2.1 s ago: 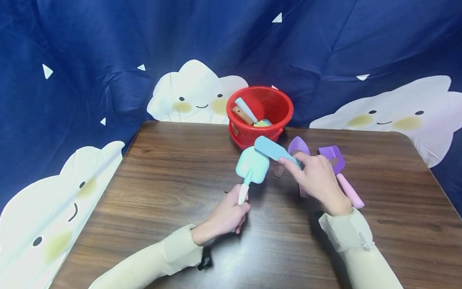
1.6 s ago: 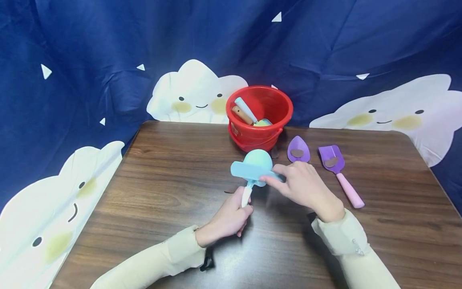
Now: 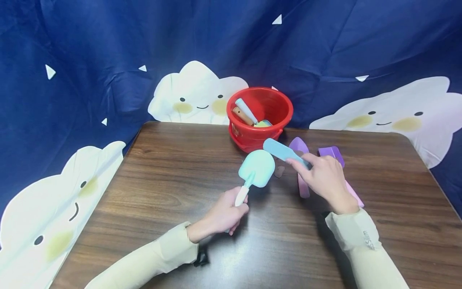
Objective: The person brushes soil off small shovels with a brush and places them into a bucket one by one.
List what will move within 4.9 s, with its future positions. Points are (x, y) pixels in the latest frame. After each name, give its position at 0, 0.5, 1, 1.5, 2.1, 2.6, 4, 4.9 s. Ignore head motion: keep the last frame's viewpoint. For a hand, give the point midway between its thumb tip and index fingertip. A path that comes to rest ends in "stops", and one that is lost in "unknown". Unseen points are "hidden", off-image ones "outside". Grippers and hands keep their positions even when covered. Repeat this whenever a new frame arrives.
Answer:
light blue brush: (287, 153) (289, 158) (287, 163) (285, 164) (294, 159) (320, 145) (326, 148) (324, 149)
light blue shovel with white handle: (251, 177) (243, 161) (242, 121) (251, 116) (247, 120) stops
left hand: (250, 206) (242, 183) (241, 139) (246, 127) (239, 125) (260, 155) (310, 188) (304, 186)
right hand: (300, 164) (302, 168) (302, 173) (301, 174) (308, 169) (332, 160) stops

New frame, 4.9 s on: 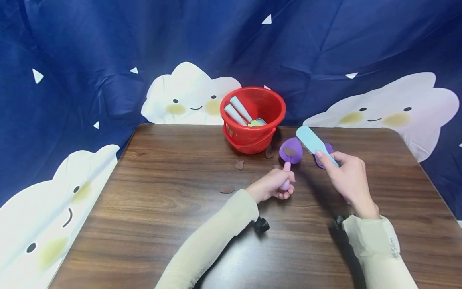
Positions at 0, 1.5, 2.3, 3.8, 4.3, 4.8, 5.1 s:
light blue brush: (316, 146) (273, 167) (259, 176) (266, 161) (264, 170) (269, 156) (260, 177)
pointed purple shovel with pink handle: (288, 162) (248, 182) (247, 186) (247, 187) stops
left hand: (298, 183) (262, 200) (260, 203) (261, 203) (260, 206) stops
right hand: (326, 158) (287, 177) (278, 185) (278, 172) (279, 179) (281, 168) (279, 184)

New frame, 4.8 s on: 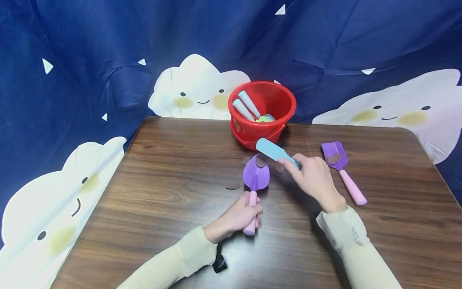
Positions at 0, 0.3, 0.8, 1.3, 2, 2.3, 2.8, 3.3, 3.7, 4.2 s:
light blue brush: (278, 154) (268, 175) (279, 161) (266, 181) (279, 158) (265, 178) (281, 156) (265, 177) (277, 162) (286, 155)
right hand: (290, 166) (287, 183) (295, 171) (287, 188) (292, 170) (286, 186) (294, 168) (287, 185) (294, 173) (301, 166)

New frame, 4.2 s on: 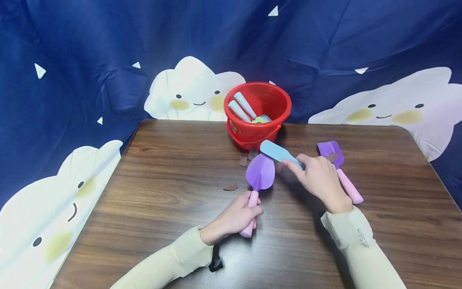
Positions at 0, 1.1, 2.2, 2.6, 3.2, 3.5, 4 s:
light blue brush: (282, 155) (291, 153) (291, 151) (279, 157) (261, 177) (261, 175) (263, 170)
left hand: (266, 207) (261, 200) (265, 196) (264, 194) (265, 198) (268, 203) (267, 204)
right hand: (296, 166) (303, 162) (304, 162) (295, 170) (280, 187) (281, 185) (281, 180)

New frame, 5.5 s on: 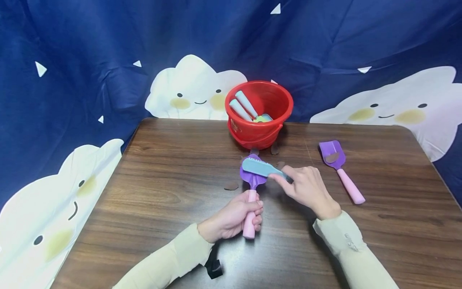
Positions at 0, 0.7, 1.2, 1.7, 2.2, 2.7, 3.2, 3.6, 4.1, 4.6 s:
light blue brush: (264, 169) (273, 159) (267, 171) (279, 154) (261, 179) (264, 164) (271, 159) (266, 178) (274, 163) (267, 161)
right hand: (285, 180) (286, 171) (283, 180) (291, 166) (283, 187) (282, 174) (287, 171) (289, 187) (290, 174) (283, 172)

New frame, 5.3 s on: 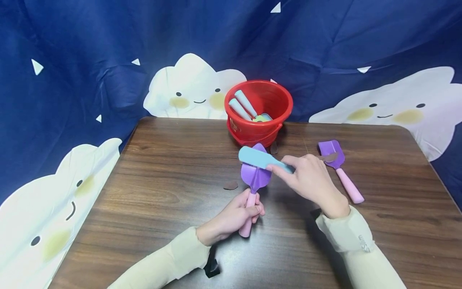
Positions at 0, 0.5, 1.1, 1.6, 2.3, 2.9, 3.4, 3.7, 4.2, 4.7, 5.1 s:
light blue brush: (264, 161) (276, 152) (272, 171) (284, 158) (295, 159) (298, 159) (301, 158) (305, 160) (335, 147) (366, 144) (380, 147)
pointed purple shovel with pink handle: (253, 190) (251, 190) (247, 187) (251, 192) (242, 176) (239, 133) (248, 119) stops
left hand: (266, 207) (263, 206) (256, 206) (257, 212) (253, 190) (245, 145) (246, 128) (247, 124) (242, 116) (284, 140) (343, 177)
right hand: (282, 171) (290, 163) (293, 181) (302, 170) (310, 171) (314, 171) (315, 171) (320, 172) (348, 164) (380, 162) (395, 166)

